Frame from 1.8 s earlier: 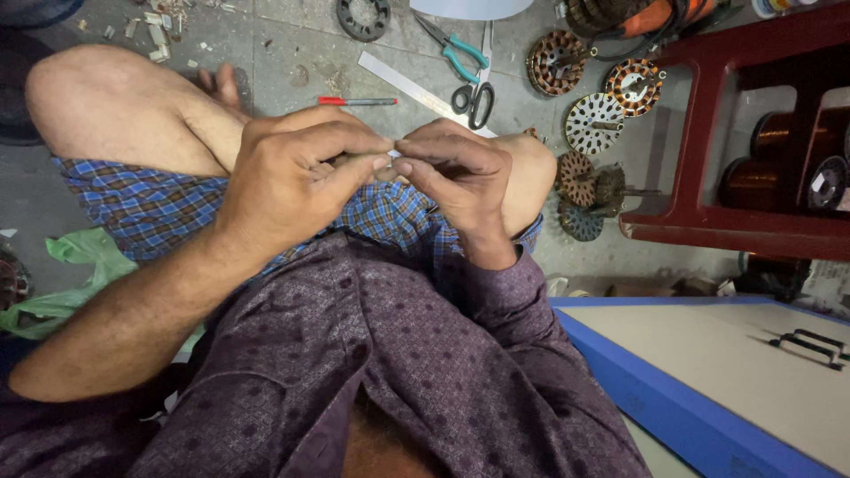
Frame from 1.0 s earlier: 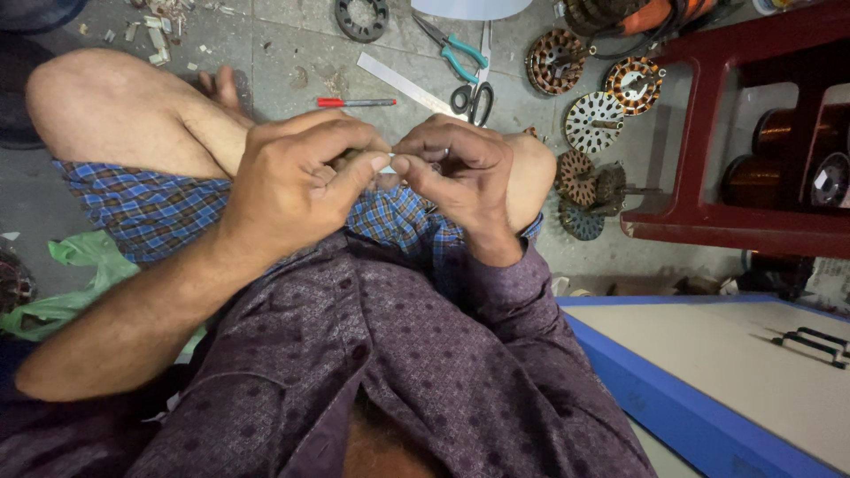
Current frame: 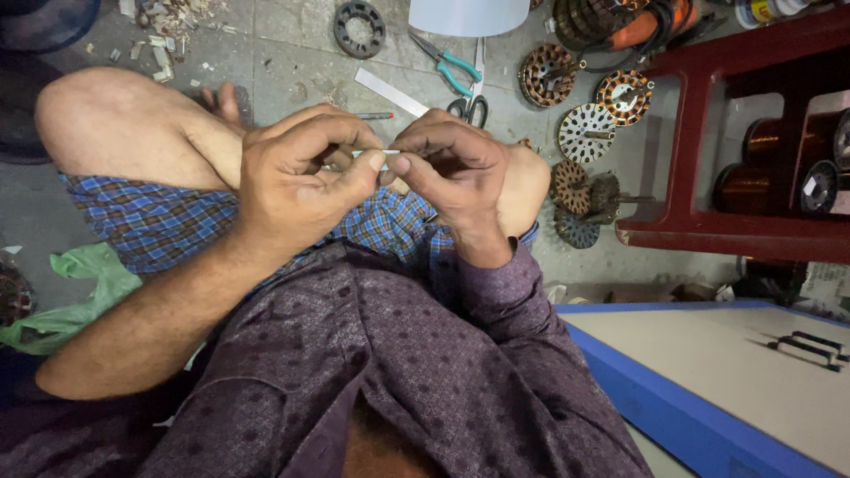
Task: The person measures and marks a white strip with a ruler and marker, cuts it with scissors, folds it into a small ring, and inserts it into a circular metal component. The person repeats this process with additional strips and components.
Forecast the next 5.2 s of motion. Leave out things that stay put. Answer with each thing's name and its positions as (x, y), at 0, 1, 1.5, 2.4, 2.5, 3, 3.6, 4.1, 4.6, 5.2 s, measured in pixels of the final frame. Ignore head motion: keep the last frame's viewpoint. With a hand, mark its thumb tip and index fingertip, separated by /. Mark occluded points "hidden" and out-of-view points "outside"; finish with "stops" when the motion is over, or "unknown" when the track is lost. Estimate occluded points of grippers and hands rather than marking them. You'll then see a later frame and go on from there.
small white insulation strip: (379, 151) (404, 156) (411, 163) (422, 157) (418, 154) (408, 149) (400, 155) (389, 151) (392, 149) (394, 41)
teal-handled pliers: (444, 61) (444, 61) (444, 61) (444, 61) (444, 61) (444, 61) (444, 61) (444, 61) (444, 61) (427, 34)
left hand: (376, 156)/(371, 145) (390, 161)/(392, 143) (397, 168)/(398, 153) (401, 164)/(399, 155) (397, 160)/(398, 152) (390, 149)/(384, 140) (390, 160)/(388, 146) (391, 154)/(381, 144) (373, 149)/(373, 135) (386, 61)/(385, 56)
right hand: (393, 160)/(400, 146) (410, 164)/(416, 145) (412, 164)/(421, 152) (415, 163)/(420, 150) (416, 160)/(423, 147) (410, 159)/(416, 144) (408, 162)/(413, 147) (405, 161)/(408, 149) (411, 150)/(410, 143) (424, 57)/(426, 26)

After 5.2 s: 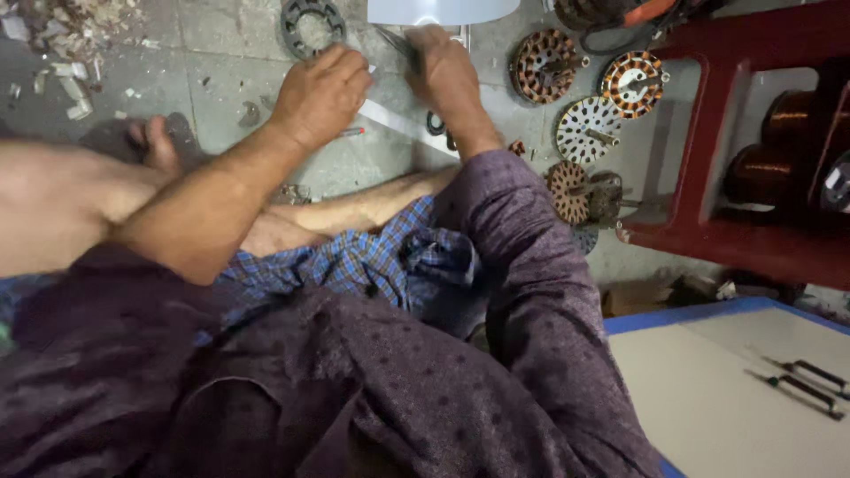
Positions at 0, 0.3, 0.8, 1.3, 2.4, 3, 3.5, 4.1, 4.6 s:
small white insulation strip: (371, 69) (357, 35) (368, 34) (370, 32) (374, 29) (375, 32) (373, 45) (380, 52) (358, 86)
teal-handled pliers: (410, 53) (415, 54) (397, 52) (402, 44) (399, 56) (398, 57) (406, 44) (398, 44) (426, 64)
left hand: (362, 92)/(361, 87) (358, 68)/(357, 64) (359, 66)/(365, 51) (360, 65)/(364, 51) (363, 51)/(362, 48) (359, 51)/(362, 49) (364, 44)/(365, 37) (369, 50)/(371, 35) (350, 81)/(344, 71)
right hand: (409, 72)/(410, 38) (413, 65)/(410, 35) (396, 60)/(389, 41) (399, 53)/(398, 41) (394, 63)/(392, 53) (397, 60)/(393, 48) (404, 51)/(407, 40) (394, 59)/(396, 48) (372, 84)/(373, 69)

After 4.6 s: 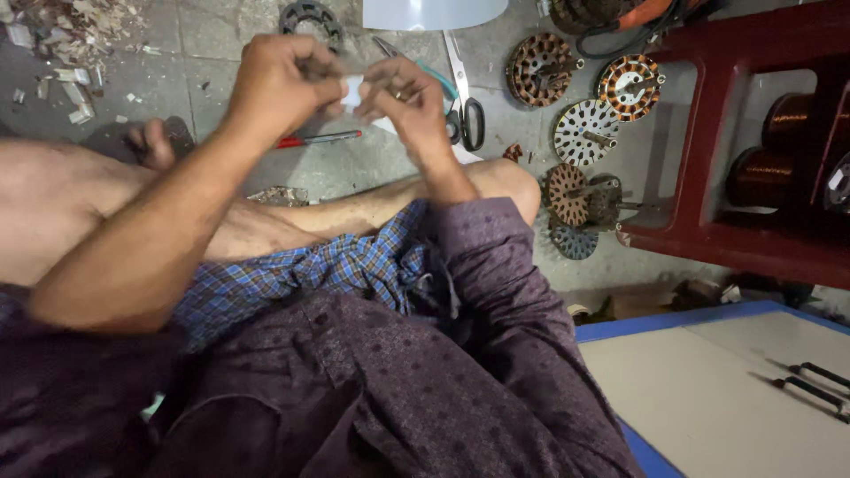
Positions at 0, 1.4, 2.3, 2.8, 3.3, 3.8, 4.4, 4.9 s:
small white insulation strip: (352, 90) (336, 33) hidden hidden hidden hidden hidden hidden
left hand: (343, 85)/(338, 75) (309, 3)/(299, 17) (318, 20)/(307, 10) (317, 22)/(306, 2) (317, 22)/outside (312, 18)/outside (314, 22)/outside (313, 36)/(294, 10)
right hand: (365, 88)/(367, 73) (341, 41)/(347, 32) (331, 46)/(335, 37) (327, 52)/(343, 23) (333, 43)/(338, 36) (328, 50)/(327, 31) (326, 45)/(326, 36) (326, 49)/(323, 39)

